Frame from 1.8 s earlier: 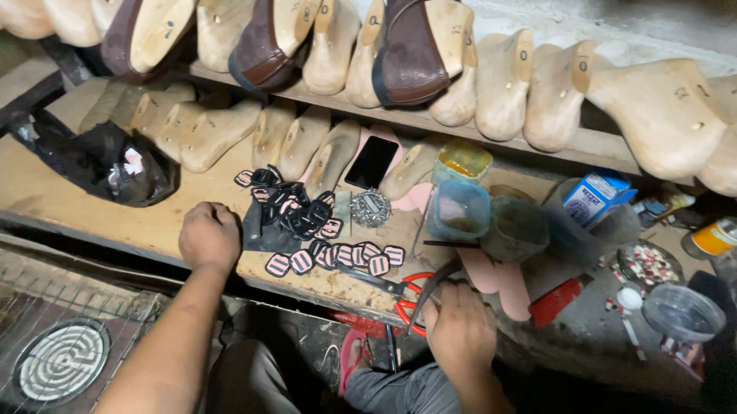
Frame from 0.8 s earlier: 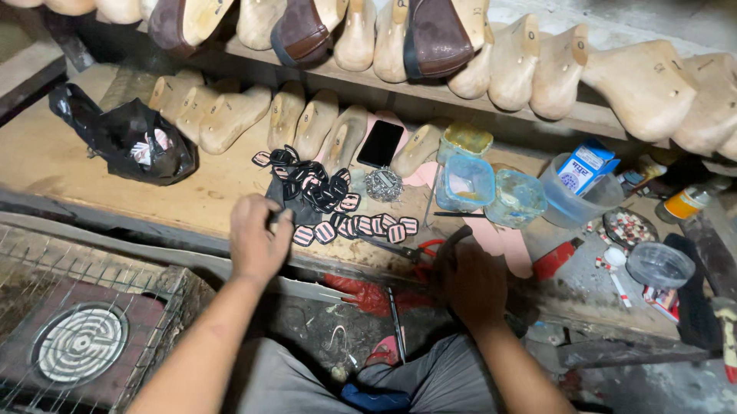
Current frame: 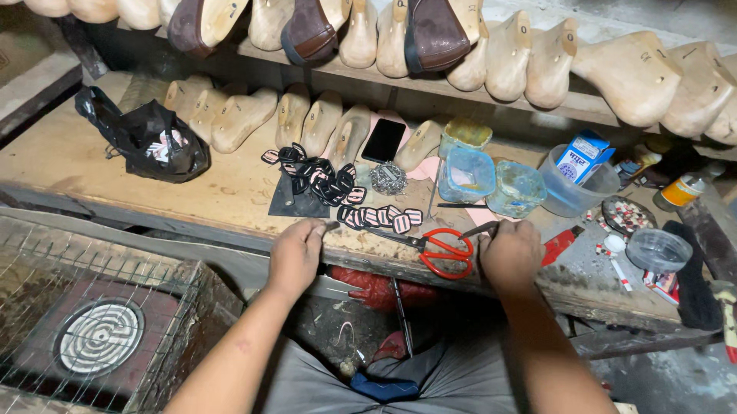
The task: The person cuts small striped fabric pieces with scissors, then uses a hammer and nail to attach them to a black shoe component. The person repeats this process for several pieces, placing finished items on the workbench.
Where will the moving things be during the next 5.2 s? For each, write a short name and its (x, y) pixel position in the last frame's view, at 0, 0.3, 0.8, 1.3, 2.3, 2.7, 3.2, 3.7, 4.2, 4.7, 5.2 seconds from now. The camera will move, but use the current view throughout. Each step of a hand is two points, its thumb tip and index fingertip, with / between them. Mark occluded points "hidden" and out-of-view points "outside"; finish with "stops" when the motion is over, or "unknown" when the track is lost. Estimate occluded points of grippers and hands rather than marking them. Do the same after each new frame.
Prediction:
red-handled scissors: (424, 245) (422, 244) (430, 246) (400, 305) (408, 328) (407, 338) (394, 340) (391, 343) (390, 342) (389, 342) (401, 342)
wooden-handled hammer: (497, 247) (518, 264) stops
small black-backed striped patch: (329, 225) (312, 217) (331, 243) (347, 252) (363, 270) (361, 270) (358, 269) (358, 269) (360, 270) (360, 272) (357, 278)
left hand: (320, 230)/(320, 225) (307, 222)/(298, 207) (329, 244)/(327, 236) (340, 251)/(340, 244) (346, 270)/(350, 259) (347, 268)/(351, 260) (346, 270)/(347, 264) (345, 271)/(348, 266) (346, 273)/(350, 268) stops
right hand: (486, 233)/(498, 230) (440, 261)/(443, 241) (445, 257)/(438, 252) (400, 344)/(392, 319) (433, 347)/(416, 379) (410, 356)/(394, 359) (399, 361)/(384, 362) (393, 365)/(385, 367) (391, 363)/(385, 366) (394, 363)/(380, 367) (405, 365)/(394, 369)

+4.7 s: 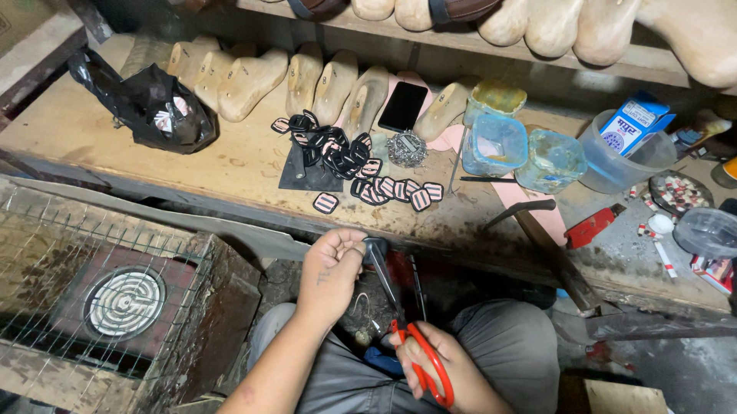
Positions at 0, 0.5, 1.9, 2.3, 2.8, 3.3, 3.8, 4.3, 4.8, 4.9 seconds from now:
red-handled scissors: (402, 323) (414, 324) (419, 324) (423, 324) (401, 302) (375, 282) (364, 283) (358, 286) (365, 287) (365, 288)
small black-backed striped patch: (374, 250) (371, 256) (380, 250) (372, 259) (353, 242) (317, 232) (306, 222) (306, 228) (316, 235) (316, 235)
left hand: (362, 247)/(367, 240) (360, 250)/(369, 244) (366, 249)/(373, 246) (360, 244)/(367, 251) (334, 231)/(347, 238) (298, 226)/(311, 231) (304, 235)/(298, 215) (289, 228)/(301, 225) (302, 230)/(312, 233) (303, 230)/(314, 232)
right hand: (408, 340)/(394, 342) (419, 342)/(408, 345) (421, 349)/(408, 339) (420, 349)/(424, 330) (402, 315)/(400, 322) (376, 298)/(384, 302) (367, 292)/(359, 303) (360, 298)/(356, 308) (365, 299)/(373, 314) (364, 301)/(377, 316)

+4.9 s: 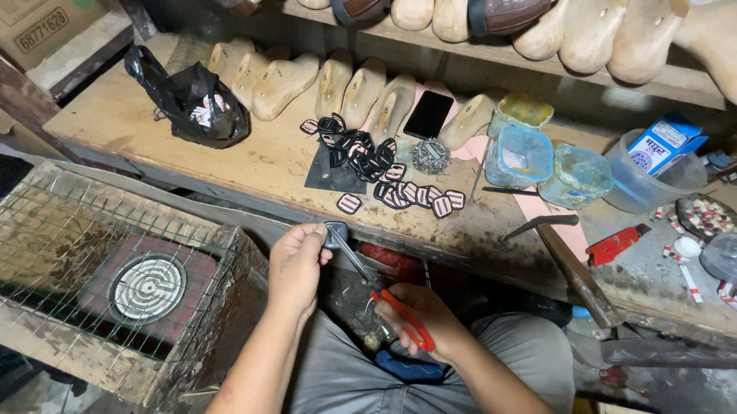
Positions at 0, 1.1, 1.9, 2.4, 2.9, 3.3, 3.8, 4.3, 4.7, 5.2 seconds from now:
red-handled scissors: (379, 291) (389, 298) (392, 303) (398, 309) (405, 306) (400, 303) (400, 309) stops
small black-backed striped patch: (335, 235) (341, 236) (345, 244) (355, 240) (360, 244) stops
left hand: (322, 229)/(332, 232) (325, 225)/(336, 226) (332, 230)/(345, 241) (340, 239)/(353, 226) (344, 241)/(356, 235) stops
right hand: (378, 303)/(389, 320) (391, 308)/(385, 314) (390, 320)/(398, 318) (396, 324)/(398, 325) (405, 317)/(403, 329) (400, 319)/(406, 328) (398, 323)/(405, 333) stops

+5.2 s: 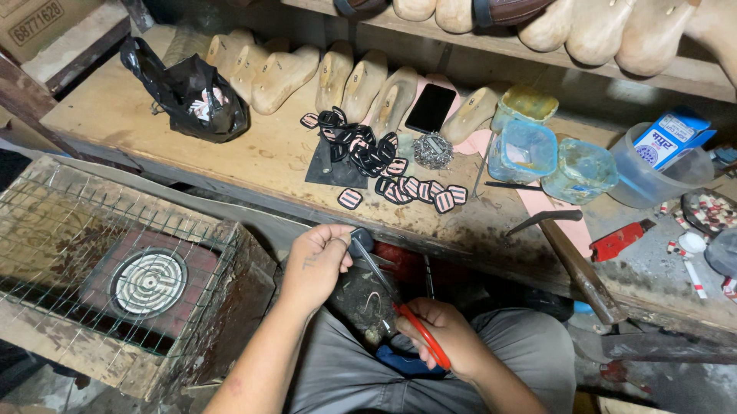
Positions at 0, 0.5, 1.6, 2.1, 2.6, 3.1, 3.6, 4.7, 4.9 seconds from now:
red-handled scissors: (400, 306) (423, 283) (484, 207) stops
small black-backed striped patch: (360, 241) (332, 231) (390, 269) (393, 270) (411, 269) (403, 272) (407, 276) (414, 225) (410, 225)
left hand: (346, 238)/(357, 235) (318, 225)/(331, 225) (391, 280)/(398, 271) (390, 280)/(396, 259) (410, 294)/(412, 274) (394, 273)/(397, 278) (402, 283)/(408, 278) (406, 236)/(411, 228) (404, 239)/(408, 225)
right hand: (399, 319)/(401, 329) (427, 292)/(439, 274) (402, 274)/(399, 272) (404, 287)/(397, 277) (423, 278)/(416, 279) (421, 276)/(418, 267) (413, 283)/(417, 276) (485, 259)/(510, 238) (538, 264)/(562, 255)

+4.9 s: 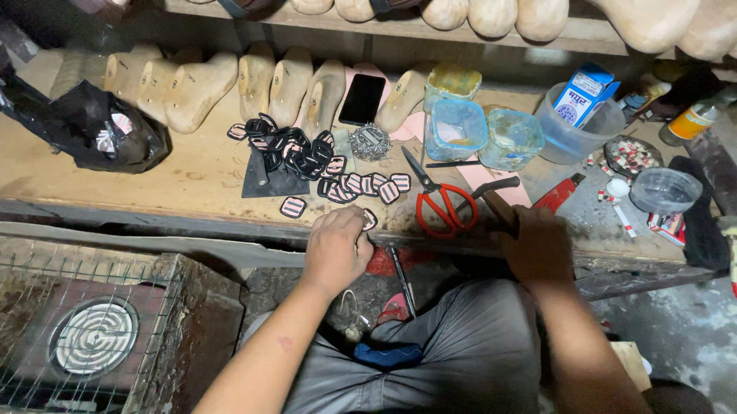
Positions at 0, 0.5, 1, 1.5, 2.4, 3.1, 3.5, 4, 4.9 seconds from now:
wooden-handled hammer: (514, 221) (519, 209) (502, 209) (399, 225) (402, 235) (393, 231) (393, 227) (424, 233) (411, 290)
small black-backed striped patch: (366, 220) (367, 219) (365, 221) (364, 220) (364, 220) (365, 220) (365, 219) (361, 219) (381, 252)
left hand: (362, 235)/(364, 220) (365, 230)/(369, 218) (372, 234)/(365, 224) (370, 235)/(370, 226) (369, 232)/(360, 227) (358, 231)/(352, 208) (359, 232)/(342, 201) (355, 225)/(357, 216) (364, 259)/(375, 251)
right hand: (494, 232)/(513, 219) (511, 218)/(525, 207) (486, 225)/(505, 212) (398, 241)/(397, 203) (403, 248)/(396, 214) (391, 248)/(393, 215) (390, 244)/(393, 213) (413, 252)/(428, 230) (385, 292)/(395, 296)

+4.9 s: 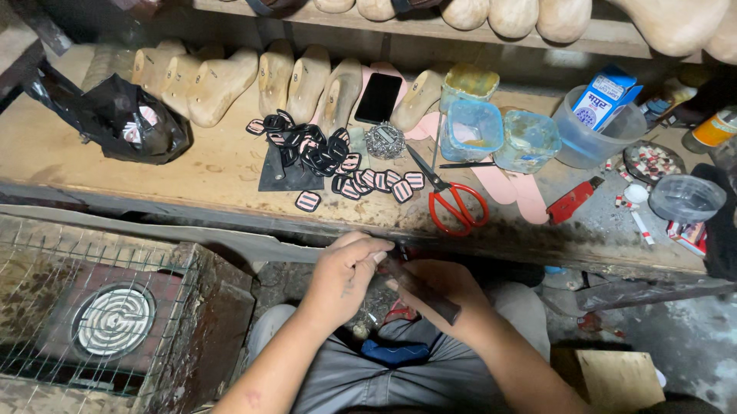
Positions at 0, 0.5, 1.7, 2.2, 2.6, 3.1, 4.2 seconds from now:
wooden-handled hammer: (420, 287) (410, 300) (420, 293) (407, 302) (414, 296) (403, 304) (403, 224)
small black-backed striped patch: (391, 250) (376, 241) (375, 254) (378, 255) (379, 249) (372, 243) (372, 215)
left hand: (374, 255)/(386, 248) (363, 243)/(370, 228) (369, 260)/(380, 248) (375, 263)/(384, 251) (368, 258)/(381, 247) (366, 252)/(375, 236) (368, 231)/(369, 228)
right hand: (394, 289)/(404, 294) (393, 295)/(399, 286) (392, 296)/(405, 304) (392, 300)/(400, 296) (384, 292)/(399, 298) (380, 301)/(399, 304) (398, 229)/(396, 216)

